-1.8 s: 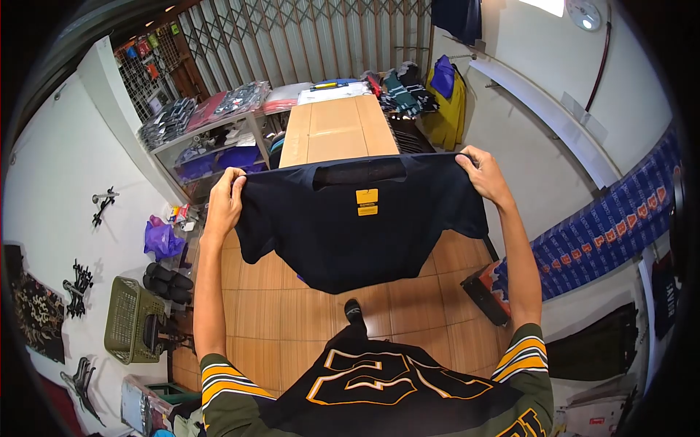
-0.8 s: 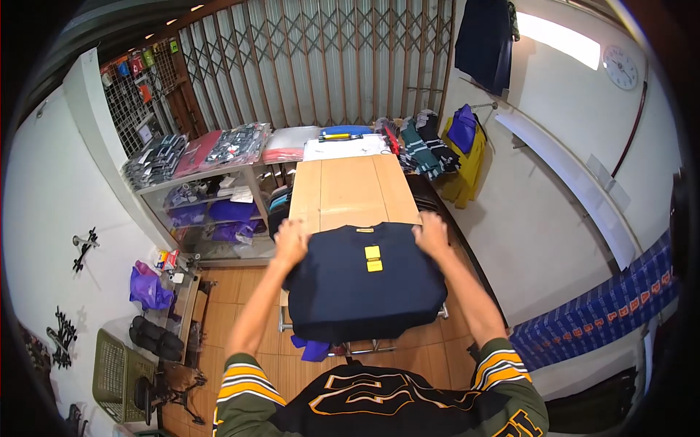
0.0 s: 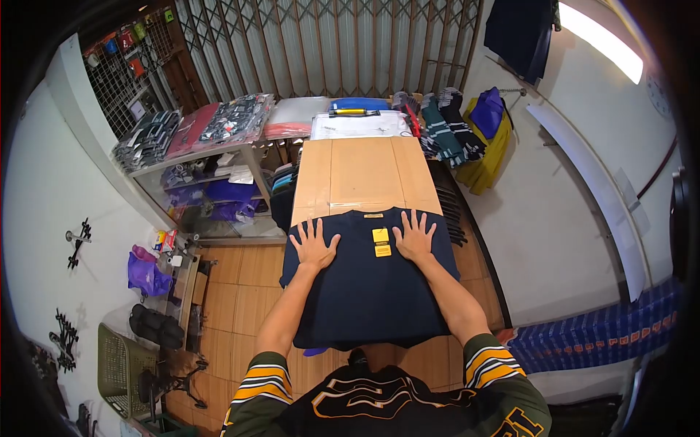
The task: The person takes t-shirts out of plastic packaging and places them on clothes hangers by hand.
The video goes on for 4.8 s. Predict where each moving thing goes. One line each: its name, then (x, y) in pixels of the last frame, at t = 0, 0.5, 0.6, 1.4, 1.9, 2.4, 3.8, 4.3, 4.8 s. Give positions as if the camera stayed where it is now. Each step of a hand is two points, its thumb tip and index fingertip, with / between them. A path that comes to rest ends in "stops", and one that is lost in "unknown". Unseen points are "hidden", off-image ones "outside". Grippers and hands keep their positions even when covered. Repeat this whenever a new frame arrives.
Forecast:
right hand: (395, 230)/(405, 213) (392, 263)/(406, 242) (396, 292)/(410, 269) (458, 320)/(456, 322) (487, 354)/(486, 352) (503, 347)/(501, 347) (495, 279)/(491, 282) (470, 237)/(466, 233) (471, 234)/(467, 231)

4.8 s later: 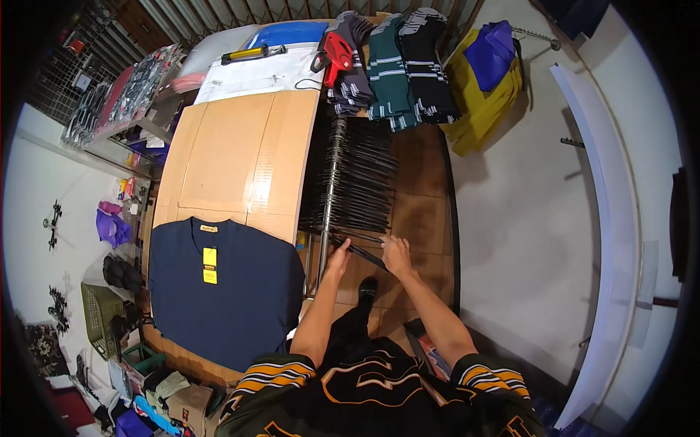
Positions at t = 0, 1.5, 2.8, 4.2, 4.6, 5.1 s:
navy t-shirt with yellow tag: (224, 293) (224, 293) (230, 286) (228, 285) (235, 283) (230, 286)
black clothes hanger: (361, 253) (296, 373) (247, 265) (195, 227) stops
left hand: (349, 240)/(342, 235) (239, 380)/(244, 368) (175, 241)/(171, 227) (186, 238)/(177, 222) (199, 244)/(196, 224) (196, 243)/(192, 226)
right hand: (385, 244)/(381, 238) (295, 387)/(303, 381) (246, 285)/(259, 268) (203, 247)/(189, 227) (234, 237)/(239, 231) (245, 257)/(250, 253)

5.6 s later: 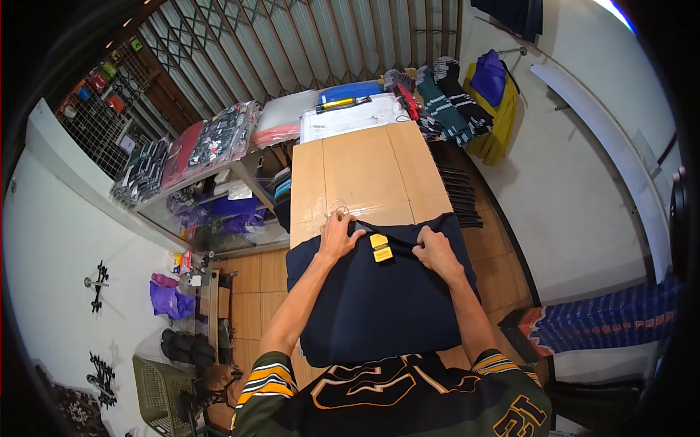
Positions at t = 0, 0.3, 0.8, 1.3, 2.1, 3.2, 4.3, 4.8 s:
navy t-shirt with yellow tag: (381, 293) (382, 292) (386, 289) (383, 288) (387, 284) (354, 354) outside (215, 349)
black clothes hanger: (346, 227) (355, 223) (369, 207) (369, 208) (373, 208) (377, 293) outside (215, 337)
left hand: (363, 232)/(354, 220) (368, 230)/(358, 217) (382, 212)/(371, 193) (359, 221)/(353, 214) (340, 231)/(331, 227) (325, 311)/(329, 309) (232, 420)/(233, 415) (198, 330)/(200, 323)
right hand: (419, 246)/(424, 242) (405, 264)/(412, 257) (406, 269)/(408, 265) (406, 268)/(408, 264) (390, 292)/(397, 282) (323, 425)/(335, 425) outside (219, 337)/(227, 339)

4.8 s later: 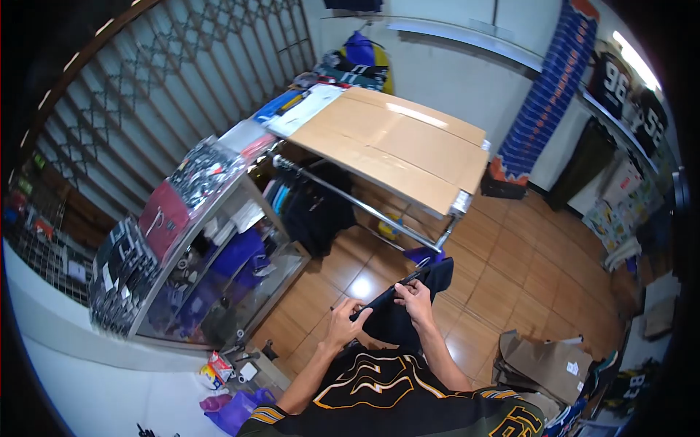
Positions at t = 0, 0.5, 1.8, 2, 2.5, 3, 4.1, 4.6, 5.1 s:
navy t-shirt with yellow tag: (399, 311) (334, 285) (310, 219) (311, 222) (323, 216) (323, 216) (323, 216) hidden hidden
black clothes hanger: (394, 290) (332, 259) (306, 190) (305, 193) hidden hidden hidden hidden hidden
left hand: (370, 310)/(363, 304) (301, 291)/(301, 284) (297, 260)/(293, 262) (295, 252)/(290, 255) (282, 293)/(286, 297) (283, 301)/(283, 304) (382, 332)/(376, 332) (436, 341)/(429, 340) (508, 369)/(505, 369)
right hand: (397, 284)/(400, 283) (333, 254)/(337, 255) (308, 193)/(313, 196) (307, 199)/(312, 200) (355, 258)/(355, 263) (364, 323)/(362, 327) (410, 401)/(406, 401) (434, 420)/(432, 418) (464, 433)/(462, 432)

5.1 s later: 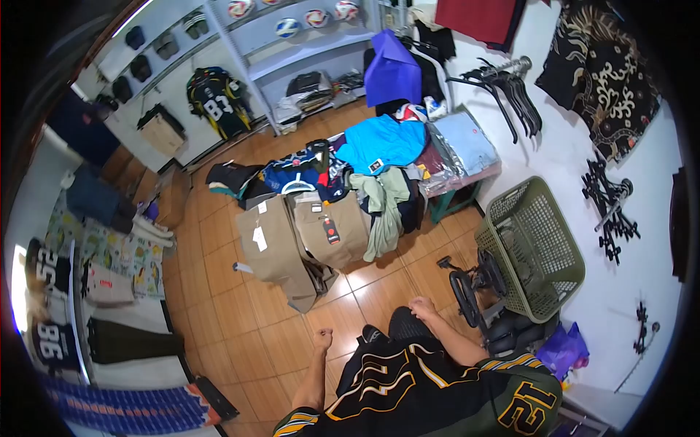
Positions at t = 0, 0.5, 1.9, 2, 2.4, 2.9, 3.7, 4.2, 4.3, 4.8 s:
maroon t-shirt in clear plastic bag: (435, 164) (435, 164) (428, 150) (427, 143) (411, 138) (274, 265) (252, 419) outside outside outside
left hand: (329, 330)/(332, 331) (347, 297)/(347, 300) (354, 227)/(351, 235) (354, 228)/(351, 235) (350, 226)/(348, 229) (275, 289)/(281, 290) (264, 435)/outside outside outside outside
right hand: (409, 303)/(409, 303) (430, 214)/(430, 213) (436, 152)/(441, 147) (437, 142)/(441, 138) (413, 126)/(414, 128) (281, 234)/(280, 235) (226, 396)/(228, 402) outside outside outside

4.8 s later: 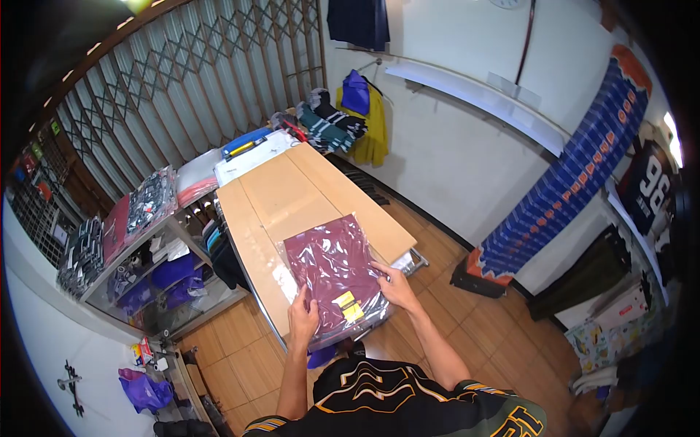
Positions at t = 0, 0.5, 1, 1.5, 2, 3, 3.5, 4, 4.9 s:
maroon t-shirt in clear plastic bag: (334, 275) (314, 238) (310, 228) (311, 227) (310, 230) (308, 231) (308, 229) (306, 226) (302, 222)
left hand: (314, 302)/(305, 287) (296, 264)/(287, 254) (289, 252)/(279, 241) (318, 251)/(305, 236) (357, 253)/(353, 242) (346, 249)/(341, 250) (346, 259)/(338, 254) (319, 248)/(314, 243) (278, 225)/(271, 217)
right hand: (381, 280)/(372, 266) (355, 242)/(356, 228) (363, 247)/(370, 241) (366, 247)/(363, 248) (363, 247)/(362, 250) (359, 250)/(359, 252) (356, 254)/(364, 248) stops

